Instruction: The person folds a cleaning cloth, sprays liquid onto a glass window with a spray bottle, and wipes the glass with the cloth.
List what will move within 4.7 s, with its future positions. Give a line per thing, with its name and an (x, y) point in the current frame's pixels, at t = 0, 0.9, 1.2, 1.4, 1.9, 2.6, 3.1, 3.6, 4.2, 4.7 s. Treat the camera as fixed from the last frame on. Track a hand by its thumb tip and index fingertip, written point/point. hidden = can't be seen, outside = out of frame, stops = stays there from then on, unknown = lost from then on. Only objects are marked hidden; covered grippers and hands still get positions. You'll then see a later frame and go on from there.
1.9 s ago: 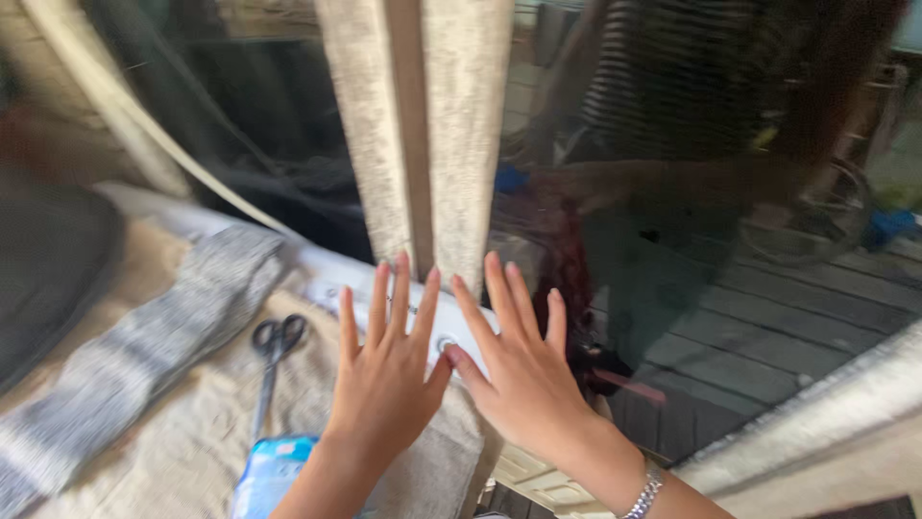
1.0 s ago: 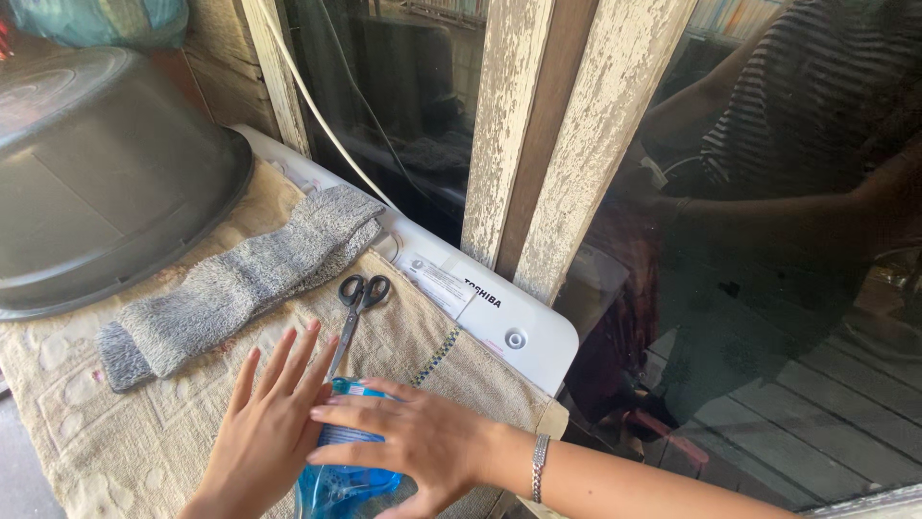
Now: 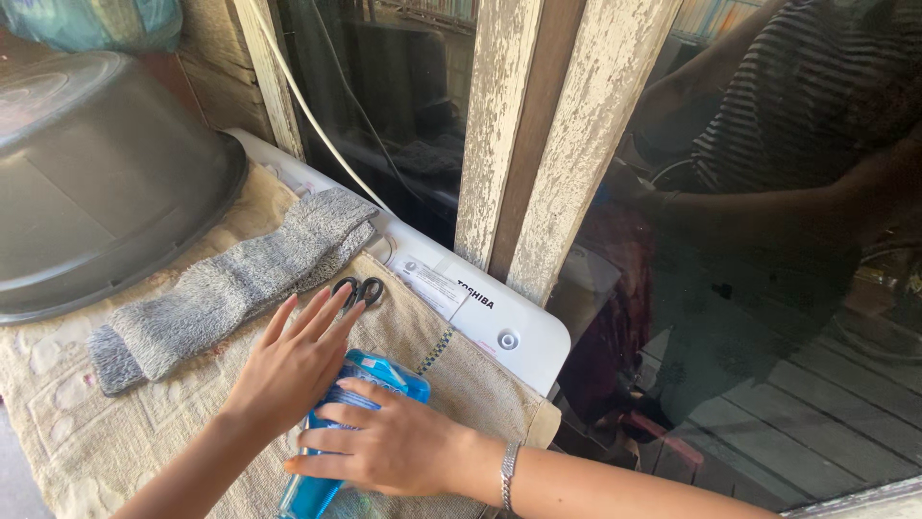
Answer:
blue glass cleaner spray bottle: (343, 430) (449, 315) (444, 314) (438, 314) (432, 314) (426, 314) (429, 305) stops
grey microfiber cloth with white backing: (242, 280) (242, 280) (242, 280) (242, 280) (242, 280) (255, 284) (337, 298) (459, 294) (529, 262) (644, 298)
left hand: (347, 351)/(361, 299) (447, 355)/(428, 272) (445, 344)/(420, 273) (434, 341)/(411, 274) (355, 323)/(345, 285) (340, 310)/(303, 270) (370, 303)/(396, 267) (385, 273)/(403, 265) (426, 314)/(430, 304) (622, 361)/(655, 314)
right hand: (343, 478)/(290, 466) (448, 312)/(457, 282) (435, 317)/(446, 284) (421, 316)/(439, 266) (416, 314)/(428, 273) (417, 313)/(431, 270) (469, 320)/(461, 272) (460, 314)/(474, 249) (555, 290)/(553, 266) (679, 331)/(682, 302)

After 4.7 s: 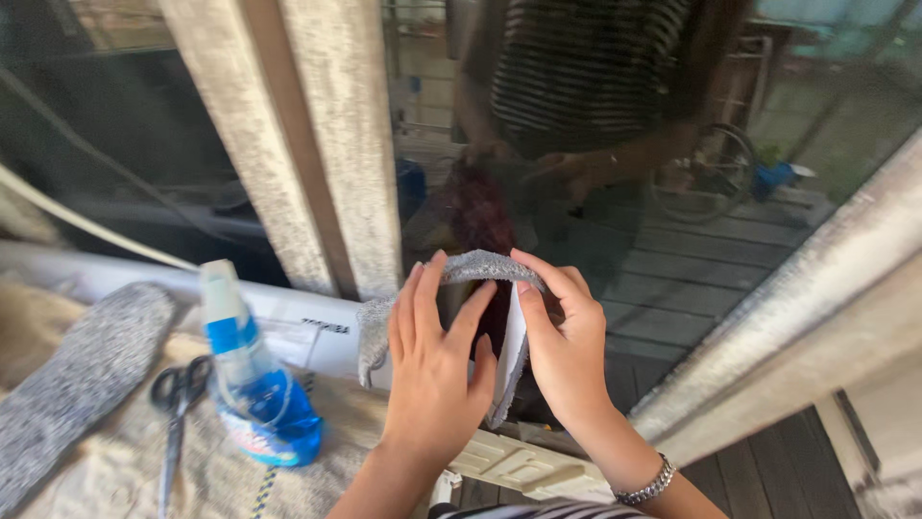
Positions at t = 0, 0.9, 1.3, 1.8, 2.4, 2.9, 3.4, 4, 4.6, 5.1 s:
grey microfiber cloth with white backing: (473, 274) (575, 326) (555, 326) (576, 305) (582, 299) (594, 296) (584, 292) (540, 306) (540, 317) (554, 322)
left hand: (479, 344)/(487, 287) (528, 295)/(548, 295) (514, 301)/(526, 309) (536, 368)/(537, 335) (511, 331)/(501, 287) (486, 303)/(496, 271) (473, 284)/(506, 269) (473, 326)/(486, 305) (479, 331)/(472, 293) (448, 332)/(454, 317)
right hand: (521, 287)/(513, 256) (616, 300)/(613, 281) (596, 306)/(572, 300) (638, 284)/(616, 264) (622, 295)/(615, 264) (598, 313)/(610, 267) (586, 315)/(606, 277) (638, 295)/(609, 287) (587, 316)/(570, 295) (631, 325)/(629, 295)

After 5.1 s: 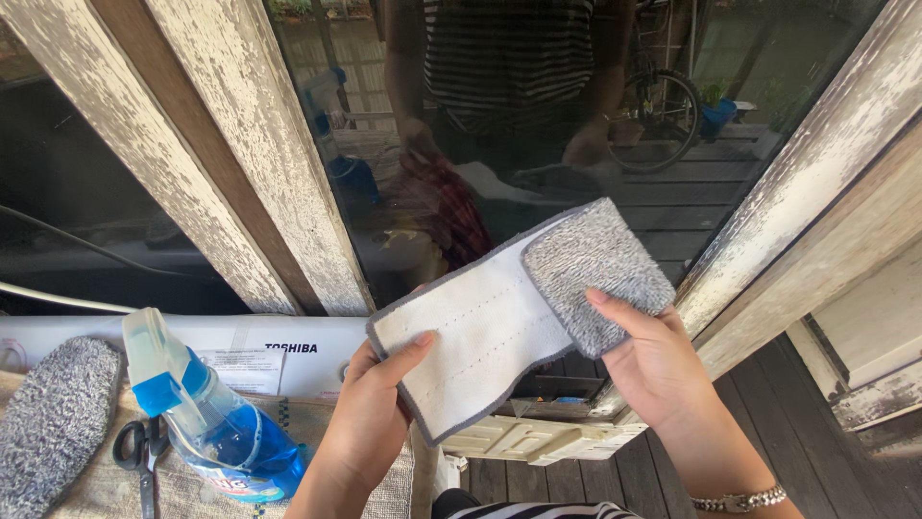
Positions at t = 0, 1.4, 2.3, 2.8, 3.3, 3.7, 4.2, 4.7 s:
grey microfiber cloth with white backing: (519, 313) (506, 318) (488, 331) (498, 321) (511, 316) (510, 322) (497, 330) (482, 329)
left hand: (420, 335)/(425, 317) (433, 357)/(438, 286) (441, 319)/(451, 321) (423, 332)/(434, 331) (481, 362)/(448, 300) (501, 365)/(475, 315) (471, 338)/(471, 304) (460, 330)/(457, 298)
right hand: (602, 294)/(596, 264) (499, 438)/(498, 332) (495, 395)/(490, 353) (570, 295)/(541, 286) (524, 323)/(513, 300) (547, 329)/(530, 306) (531, 326)/(510, 292) (515, 311)/(507, 284)

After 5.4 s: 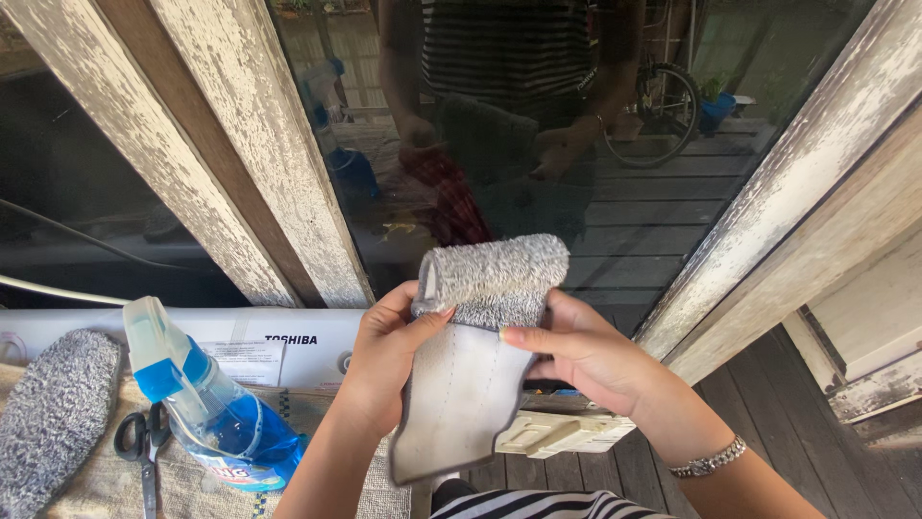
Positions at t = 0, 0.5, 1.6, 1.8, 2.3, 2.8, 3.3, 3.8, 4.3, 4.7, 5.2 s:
grey microfiber cloth with white backing: (480, 324) (515, 359) (480, 320) (476, 319) (474, 317) (465, 334) (470, 346) (501, 301) (489, 310) (493, 304) (496, 305)
left hand: (447, 311)/(453, 295) (412, 289)/(463, 299) (412, 281)/(419, 245) (406, 303)/(420, 245) (428, 303)/(433, 260) (425, 304)/(435, 278) (437, 313)/(449, 300) (429, 278)/(441, 276) (443, 270)/(438, 274) (442, 274)/(443, 282) (450, 277)/(439, 283)
right hand: (513, 328)/(501, 302) (536, 299)/(514, 283) (494, 335)/(531, 234) (499, 337)/(533, 234) (567, 280)/(543, 241) (519, 354)/(533, 296) (509, 385)/(514, 329) (513, 301)/(495, 294) (507, 304)/(483, 293) (501, 303)/(483, 287) (499, 306)/(486, 284)

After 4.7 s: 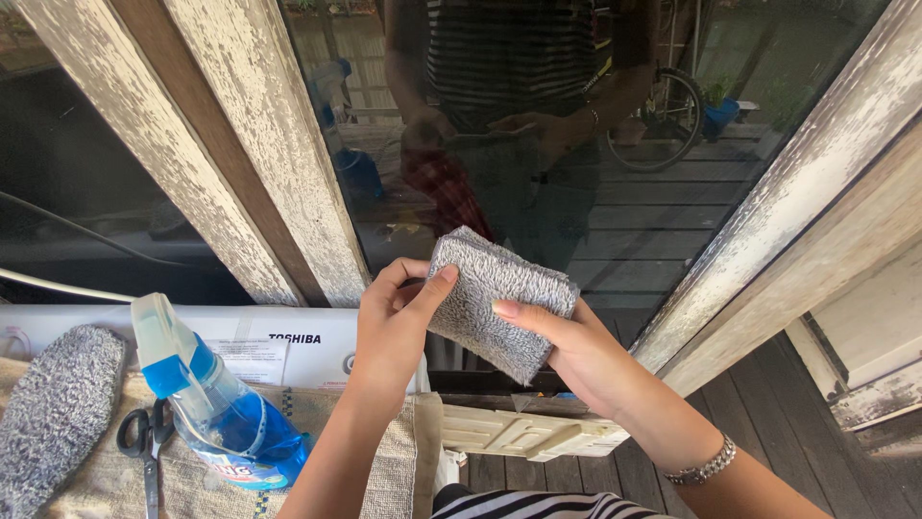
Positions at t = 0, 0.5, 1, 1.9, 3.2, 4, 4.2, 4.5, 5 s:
grey microfiber cloth with white backing: (500, 304) (503, 305) (511, 308) (490, 303) (497, 304) (504, 328) (508, 336) (509, 332) (514, 331)
left hand: (450, 274)/(450, 282) (457, 277)/(446, 283) (468, 282)/(419, 242) (453, 275)/(470, 268) (445, 276)/(388, 272) (458, 277)/(468, 296) (457, 278)/(469, 297) (470, 282)/(474, 284) (478, 288)/(474, 292)
right hand: (509, 304)/(490, 287) (507, 306)/(493, 284) (529, 279)/(503, 267) (571, 256)/(493, 264) (520, 290)/(502, 283) (541, 305)/(526, 303) (540, 303)/(521, 302) (548, 291)/(521, 298) (537, 303)/(514, 301)

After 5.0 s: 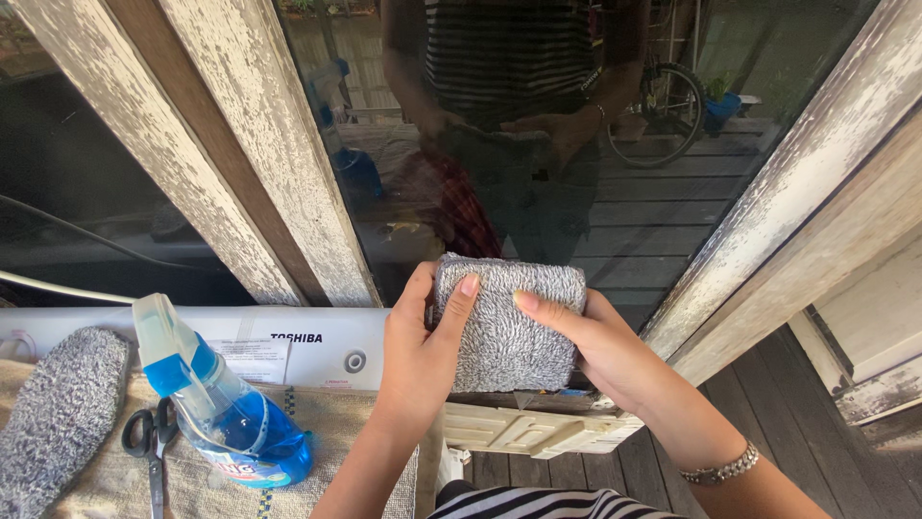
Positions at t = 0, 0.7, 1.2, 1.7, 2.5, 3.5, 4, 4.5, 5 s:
blue glass cleaner spray bottle: (220, 409) (220, 409) (220, 409) (247, 411) (285, 388) (291, 419) (353, 435) (390, 436) (402, 402)
grey microfiber cloth with white backing: (507, 323) (502, 313) (442, 322) (415, 326) (436, 329) (443, 332) (457, 324) (464, 319) (508, 311)
left hand: (471, 280)/(468, 285) (444, 314)/(417, 274) (315, 356)/(328, 307) (251, 351)/(152, 318) (299, 323)/(249, 286) (337, 328)/(292, 328) (405, 365)/(372, 331) (410, 368)/(365, 305) (427, 323)/(415, 300)
right hand: (530, 295)/(508, 294) (533, 279)/(495, 283) (468, 280)/(434, 289) (437, 285)/(408, 294) (459, 288)/(430, 298) (468, 290)/(438, 299) (470, 293)/(437, 297) (473, 291)/(446, 291) (530, 285)/(498, 278)

